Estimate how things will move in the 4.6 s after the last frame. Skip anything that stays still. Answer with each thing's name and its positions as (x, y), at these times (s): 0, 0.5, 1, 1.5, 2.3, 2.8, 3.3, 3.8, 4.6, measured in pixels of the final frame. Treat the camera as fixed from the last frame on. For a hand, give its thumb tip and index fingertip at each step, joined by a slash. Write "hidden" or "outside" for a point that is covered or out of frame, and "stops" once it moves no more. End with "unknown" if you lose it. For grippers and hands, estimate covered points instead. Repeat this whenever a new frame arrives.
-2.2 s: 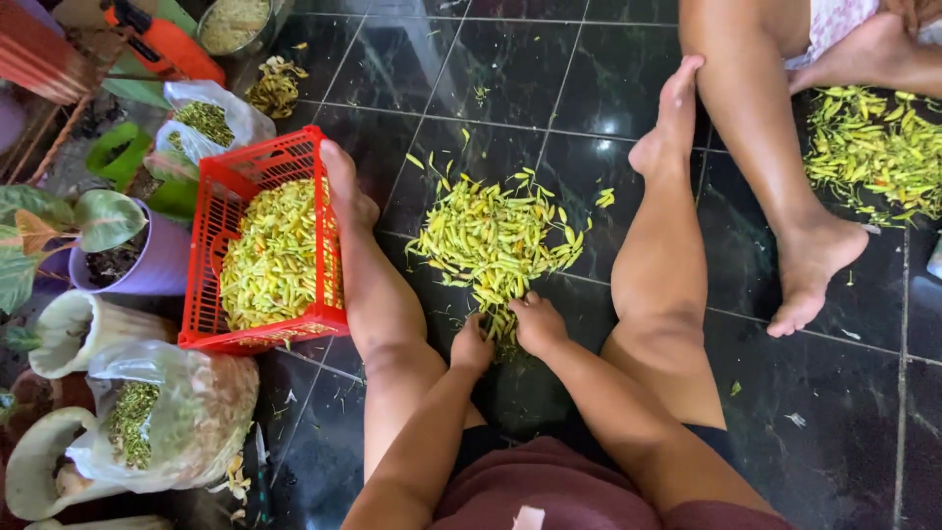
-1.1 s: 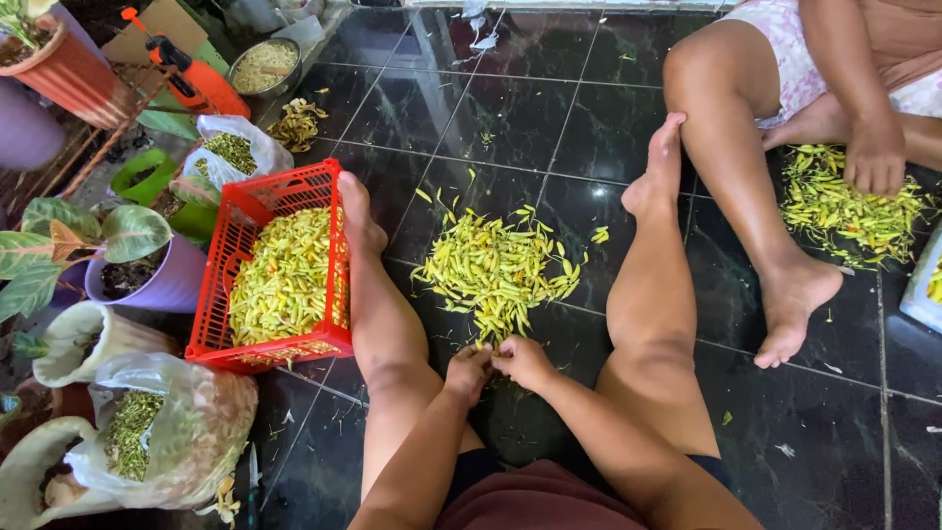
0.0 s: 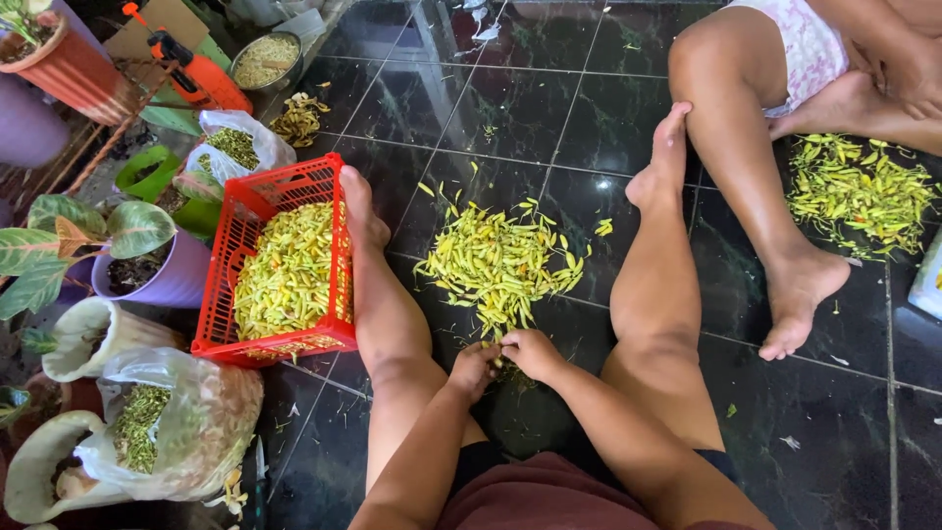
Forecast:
handful of yellow-green chilies: (493, 350) (496, 360) (494, 350) (500, 351) (496, 343) (498, 343) (489, 344) (492, 351) (467, 344)
left hand: (499, 347)/(498, 346) (500, 355)/(501, 343) (498, 342)/(494, 341) (515, 354)/(503, 347) (502, 341)/(504, 337) (505, 346)/(509, 338) (474, 324)/(497, 324) (491, 331)/(495, 342) (471, 328)/(473, 318)
right hand: (501, 347)/(501, 340) (497, 359)/(499, 353) (499, 350)/(500, 351) (504, 346)/(503, 344) (503, 352)/(504, 336) (505, 338)/(503, 340) (492, 359)/(495, 348) (502, 349)/(502, 343) (542, 329)/(541, 329)

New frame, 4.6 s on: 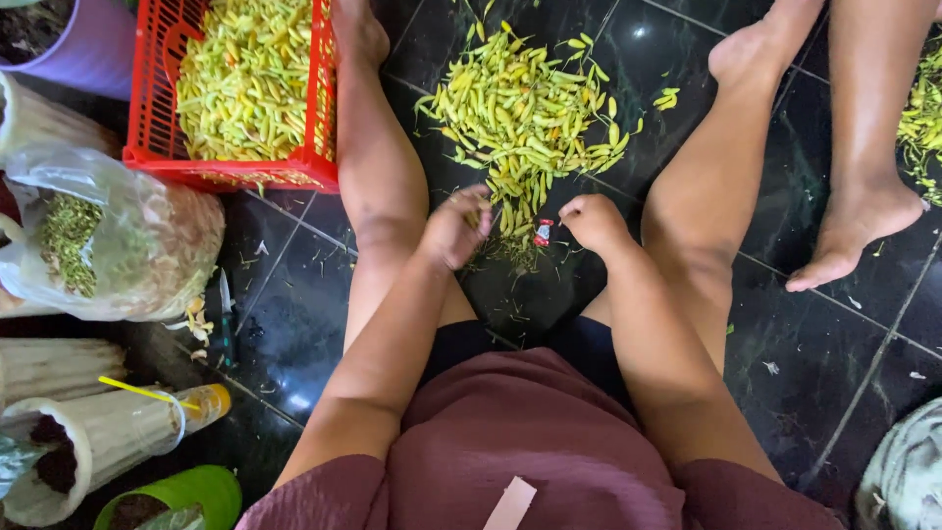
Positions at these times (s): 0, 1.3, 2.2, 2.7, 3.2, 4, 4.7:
small red and white candy wrapper: (543, 233) (530, 214) (517, 255) stops
left hand: (481, 201)/(486, 188) (399, 134)/(373, 122) (521, 257)/(513, 255) (517, 247)/(515, 248) (505, 239)/(503, 245) (514, 246)/(508, 249) (512, 245)/(504, 248)
right hand: (561, 216)/(559, 215) (528, 217)/(532, 210) (515, 253)/(525, 237) (517, 255)/(516, 257) (515, 247)/(506, 245) (515, 246)/(516, 236) (515, 247)/(509, 243)

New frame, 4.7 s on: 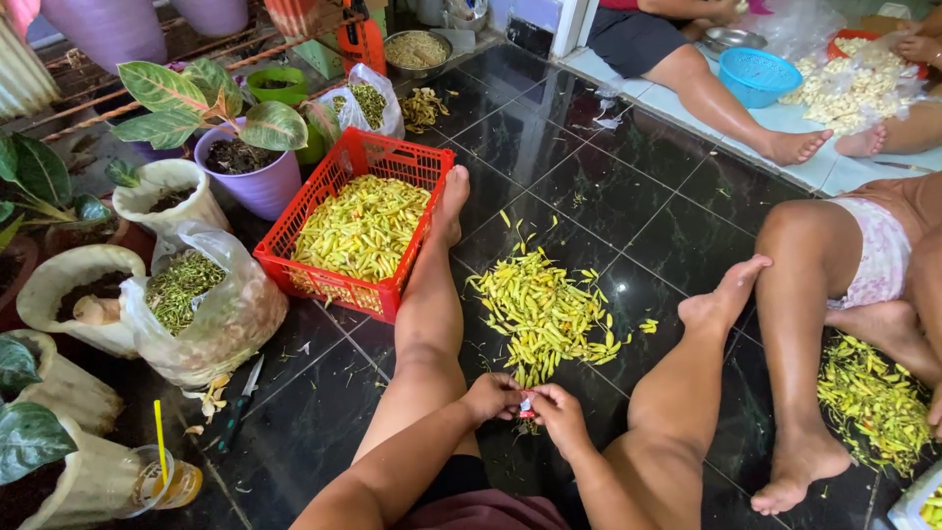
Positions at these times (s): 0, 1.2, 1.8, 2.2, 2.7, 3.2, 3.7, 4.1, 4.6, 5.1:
small red and white candy wrapper: (525, 408) hidden (499, 367) (514, 371) (528, 396) stops
left hand: (528, 395)/(521, 396) (510, 400)/(518, 400) (491, 358)/(499, 355) (511, 370)/(512, 363) (528, 392)/(532, 382) (533, 405)/(532, 400) (531, 409)/(528, 405) (532, 401)/(530, 399) (522, 390)/(522, 387) (529, 399)/(529, 387)
right hand: (532, 396)/(526, 393) (511, 418)/(515, 422) (534, 425)/(527, 415) (530, 402)/(528, 394) (540, 394)/(537, 390) (537, 403)/(534, 403) (532, 408)/(533, 407) (546, 401)/(544, 404) (539, 397)/(541, 394) (529, 401)/(531, 402)

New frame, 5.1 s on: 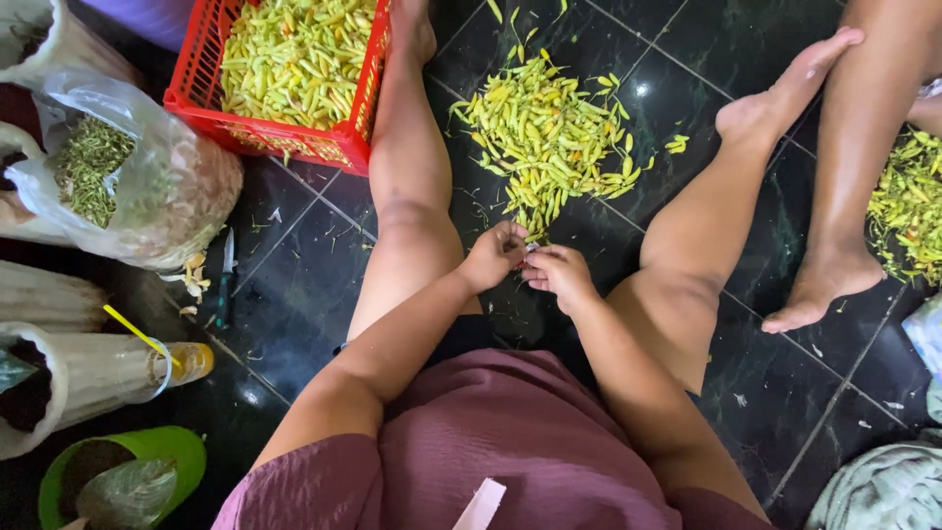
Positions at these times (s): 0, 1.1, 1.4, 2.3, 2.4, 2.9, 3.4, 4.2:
small red and white candy wrapper: (528, 250) (502, 296) stops
handful of yellow-green chilies: hidden hidden hidden (507, 226) (508, 227) (482, 210) (496, 232) (500, 234)
left hand: (525, 251)/(525, 237) (526, 283)/(516, 282) (516, 256)/(515, 255) (516, 235)/(510, 229) (513, 234)/(511, 229) (490, 215)/(493, 208) (511, 240)/(500, 231) (501, 233)/(503, 231)
right hand: (525, 255)/(528, 254) (889, 40)/(858, 48) (719, 147)/(729, 116) (511, 218)/(513, 221) (518, 218)/(519, 220) (508, 246)/(508, 238) (517, 231)/(518, 228) (503, 243)/(506, 241)

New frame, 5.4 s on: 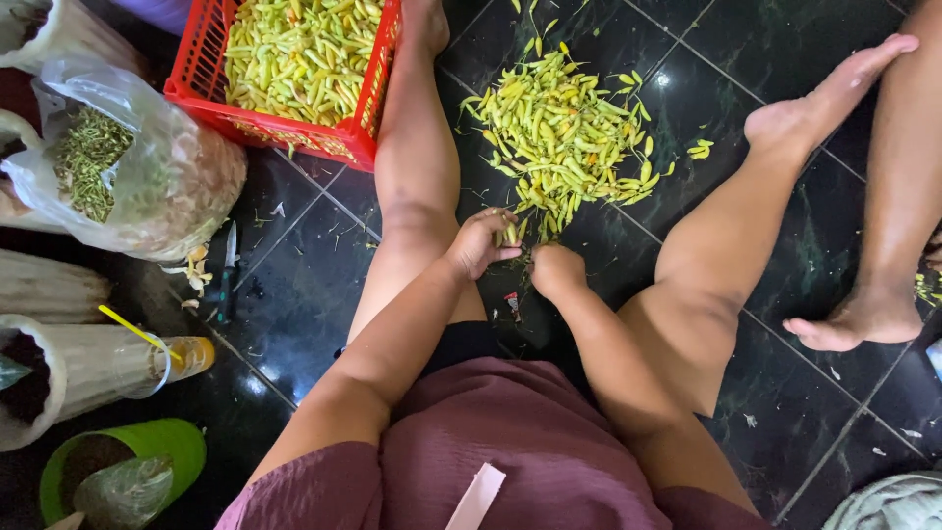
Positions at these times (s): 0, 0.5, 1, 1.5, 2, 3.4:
handful of yellow-green chilies: (509, 234) (516, 239) (311, 53) hidden hidden hidden
left hand: (508, 222)/(517, 218) (532, 248)/(526, 244) (330, 62)/(307, 37) (497, 179)/(485, 158) (511, 221)/(506, 225) (537, 227)/(535, 235)
right hand: (531, 267)/(534, 265) (530, 236)/(528, 240) (491, 256)/(492, 247) (495, 233)/(496, 232) (510, 236)/(508, 238) (534, 236)/(538, 232)

